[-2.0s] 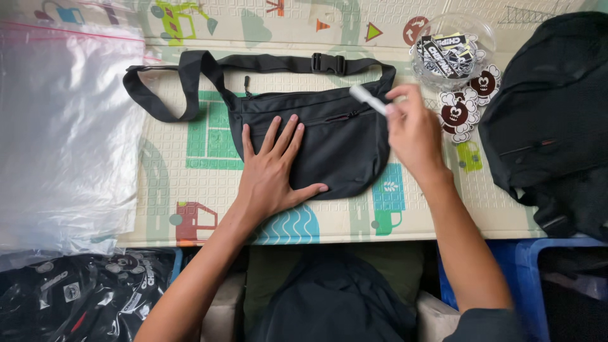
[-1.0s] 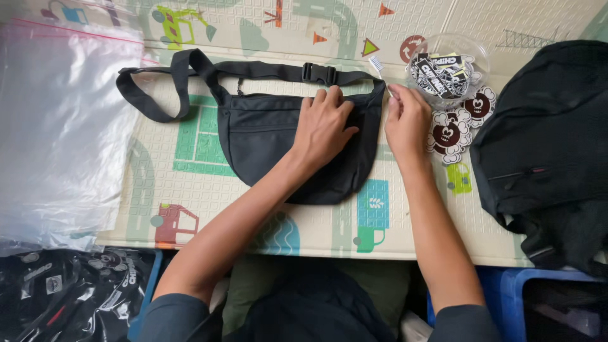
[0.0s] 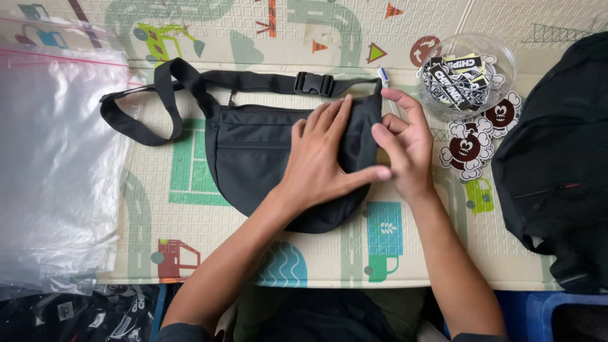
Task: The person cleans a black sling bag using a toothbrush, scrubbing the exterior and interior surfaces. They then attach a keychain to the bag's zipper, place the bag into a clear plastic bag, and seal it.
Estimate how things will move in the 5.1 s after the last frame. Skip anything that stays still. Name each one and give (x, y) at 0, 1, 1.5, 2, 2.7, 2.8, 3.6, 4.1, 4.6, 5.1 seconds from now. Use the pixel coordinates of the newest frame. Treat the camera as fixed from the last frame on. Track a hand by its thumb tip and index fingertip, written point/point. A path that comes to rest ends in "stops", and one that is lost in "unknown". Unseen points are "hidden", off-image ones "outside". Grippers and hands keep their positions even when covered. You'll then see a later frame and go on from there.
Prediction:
black sling bag: (293, 163) (299, 184) (312, 217) (309, 221) (297, 216) (298, 214) (303, 216) stops
left hand: (383, 171)/(349, 97) (118, 59)/(119, 40) (187, 97)/(178, 64) (218, 95)/(220, 30) (265, 102)/(263, 69) (258, 96)/(257, 67) (297, 119)/(297, 90) (288, 106)/(296, 88) (227, 79)/(235, 64) (252, 94)/(265, 70)
right hand: (380, 127)/(388, 94) (364, 152)/(367, 113) (366, 133)/(396, 153) (345, 141)/(344, 111) (314, 126)/(320, 94) (322, 122)/(328, 87) (309, 126)/(315, 89) (309, 127)/(316, 94) (321, 118)/(328, 88) (318, 131)/(322, 99)

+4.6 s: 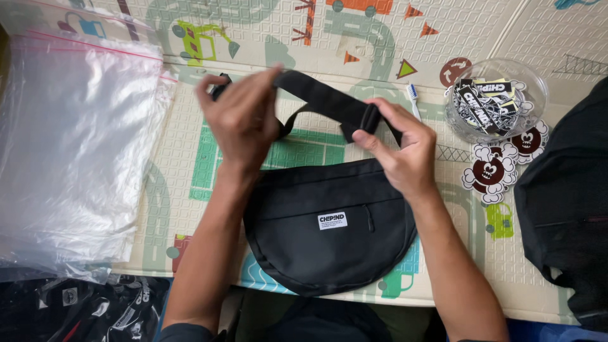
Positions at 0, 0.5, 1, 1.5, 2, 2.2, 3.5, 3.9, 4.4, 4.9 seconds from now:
black sling bag: (331, 226) (330, 227) (328, 221) (328, 220) (329, 215) (339, 164) (340, 200) (340, 201) (335, 213) (332, 215)
left hand: (268, 84)/(279, 70) (286, 101)/(305, 78) (216, 79)/(227, 66) (221, 113)/(215, 47) (204, 78)/(178, 56) (147, 87)/(130, 63) (177, 80)/(171, 85) (249, 102)/(268, 80) (289, 138)/(304, 97) (316, 149)/(329, 153)
right hand: (355, 130)/(365, 101) (349, 142)/(357, 112) (374, 145)/(381, 111) (370, 146)/(370, 118) (414, 114)/(410, 108) (484, 101)/(487, 108) (438, 139)/(446, 132) (411, 155)/(400, 136) (351, 140)/(343, 132) (363, 130)/(332, 116)

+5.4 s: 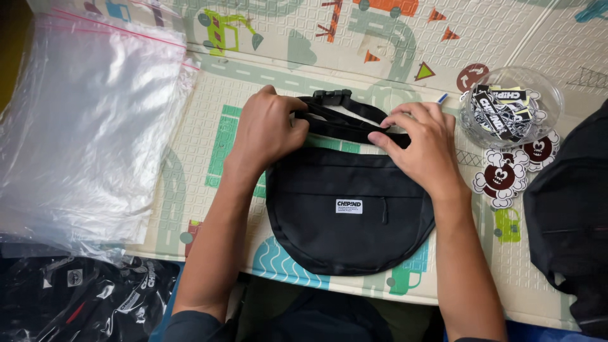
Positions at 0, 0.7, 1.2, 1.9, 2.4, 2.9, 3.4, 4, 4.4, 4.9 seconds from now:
black sling bag: (349, 209) (347, 199) (341, 195) (341, 200) (343, 200) (347, 201) (348, 206) (348, 183) (343, 173) (339, 170)
left hand: (295, 124)/(304, 115) (312, 116)/(306, 117) (312, 105)/(309, 105) (334, 155)/(334, 147) (342, 158)/(341, 150) (361, 151)/(356, 146) (330, 151)/(324, 134) (322, 104)/(320, 109) (343, 133)/(354, 108) (379, 162)/(367, 121)
right hand: (371, 136)/(384, 132) (391, 140)/(402, 132) (391, 152)/(394, 116) (378, 149)/(382, 133) (375, 138)/(380, 129) (388, 146)/(365, 166) (382, 184)/(365, 166) (388, 143)/(382, 135) (375, 136)/(367, 130) (406, 129)/(413, 126)

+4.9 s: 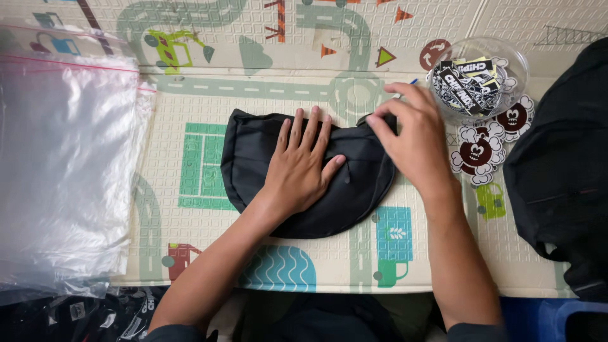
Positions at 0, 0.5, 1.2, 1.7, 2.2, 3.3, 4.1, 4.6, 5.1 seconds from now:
thin metal ball chain: hidden hidden hidden hidden hidden hidden outside outside (386, 117)
left hand: (345, 158)/(328, 118) (357, 159)/(369, 150) (364, 150)/(364, 145) (364, 146)/(368, 139) (377, 142)/(376, 127) (378, 121)/(383, 118) (380, 122)/(387, 117) (380, 123)/(386, 117) (375, 113)/(378, 110)
right hand: (368, 120)/(375, 117) (380, 133)/(383, 128) (373, 139)/(375, 135) (373, 135)/(377, 129) (386, 133)/(385, 128) (454, 85)/(457, 88) (590, 60)/(588, 61) outside (394, 116)/(388, 111)

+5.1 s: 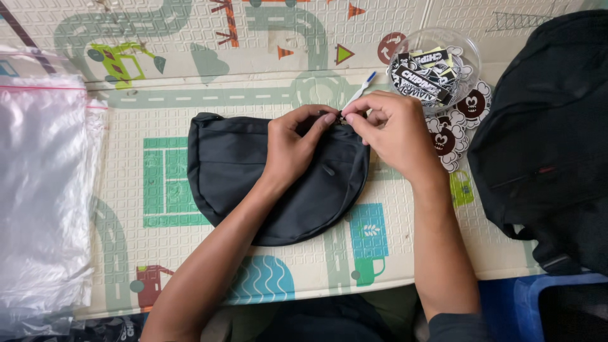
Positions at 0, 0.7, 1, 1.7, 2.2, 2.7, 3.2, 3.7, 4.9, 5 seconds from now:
thin metal ball chain: (343, 117) (339, 116) (335, 119) (331, 115) (332, 120) (360, 128) (366, 129) (358, 122) (341, 104) (341, 105)
skull and crossbones keychain tag: (443, 141) (443, 141) (443, 141) (443, 141) (443, 141) (443, 141) (448, 133) (448, 122) (359, 131) (359, 131)
left hand: (334, 114)/(336, 110) (334, 113)/(334, 111) (332, 113)/(331, 112) (316, 110)/(317, 88) (338, 124)/(332, 95) (355, 133)/(356, 130) (356, 131)/(360, 127) (349, 125)/(350, 122) (332, 116)/(335, 115) (333, 117)/(335, 115)
right hand: (352, 116)/(345, 111) (347, 115)/(344, 118) (345, 121)/(338, 120) (353, 115)/(344, 113) (345, 122)/(336, 119) (437, 128)/(439, 122) (425, 140)/(452, 115) (456, 109)/(467, 96) (365, 108)/(365, 103) (365, 108)/(366, 103)

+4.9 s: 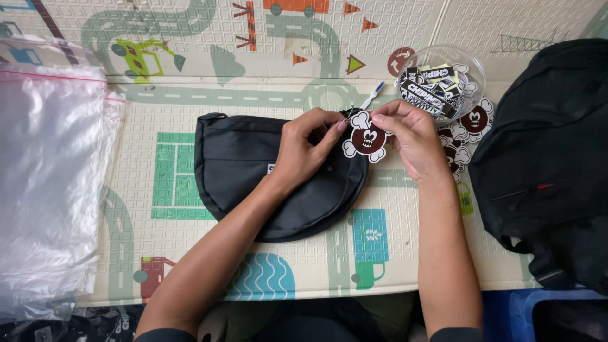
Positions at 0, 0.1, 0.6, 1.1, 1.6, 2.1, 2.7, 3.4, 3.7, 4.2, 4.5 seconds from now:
thin metal ball chain: (352, 111) (353, 112) (337, 107) (334, 103) (329, 102) (331, 102) (333, 103) (334, 104) (334, 103) (335, 104) (335, 109)
skull and crossbones keychain tag: (368, 138) (368, 138) (352, 138) (344, 142) (340, 139) (341, 140) (341, 142) (341, 144) (340, 143) (341, 145) (332, 162)
left hand: (344, 122)/(346, 121) (344, 123)/(346, 121) (335, 115)/(338, 110) (329, 115)/(335, 118) (324, 111)/(330, 112) (327, 114)/(331, 114) (328, 114)/(332, 115) (330, 115)/(333, 115) (329, 114)/(332, 115) (330, 116)/(332, 117) (333, 117)/(336, 116)
right hand: (374, 117)/(374, 112) (374, 117)/(375, 113) (355, 119)/(360, 109) (365, 110)/(370, 98) (353, 121)/(352, 113) (353, 124)/(350, 117) (352, 125)/(350, 120) (352, 126)/(354, 109) (354, 129)/(355, 108) (351, 130)/(349, 120) (345, 146)/(344, 143)

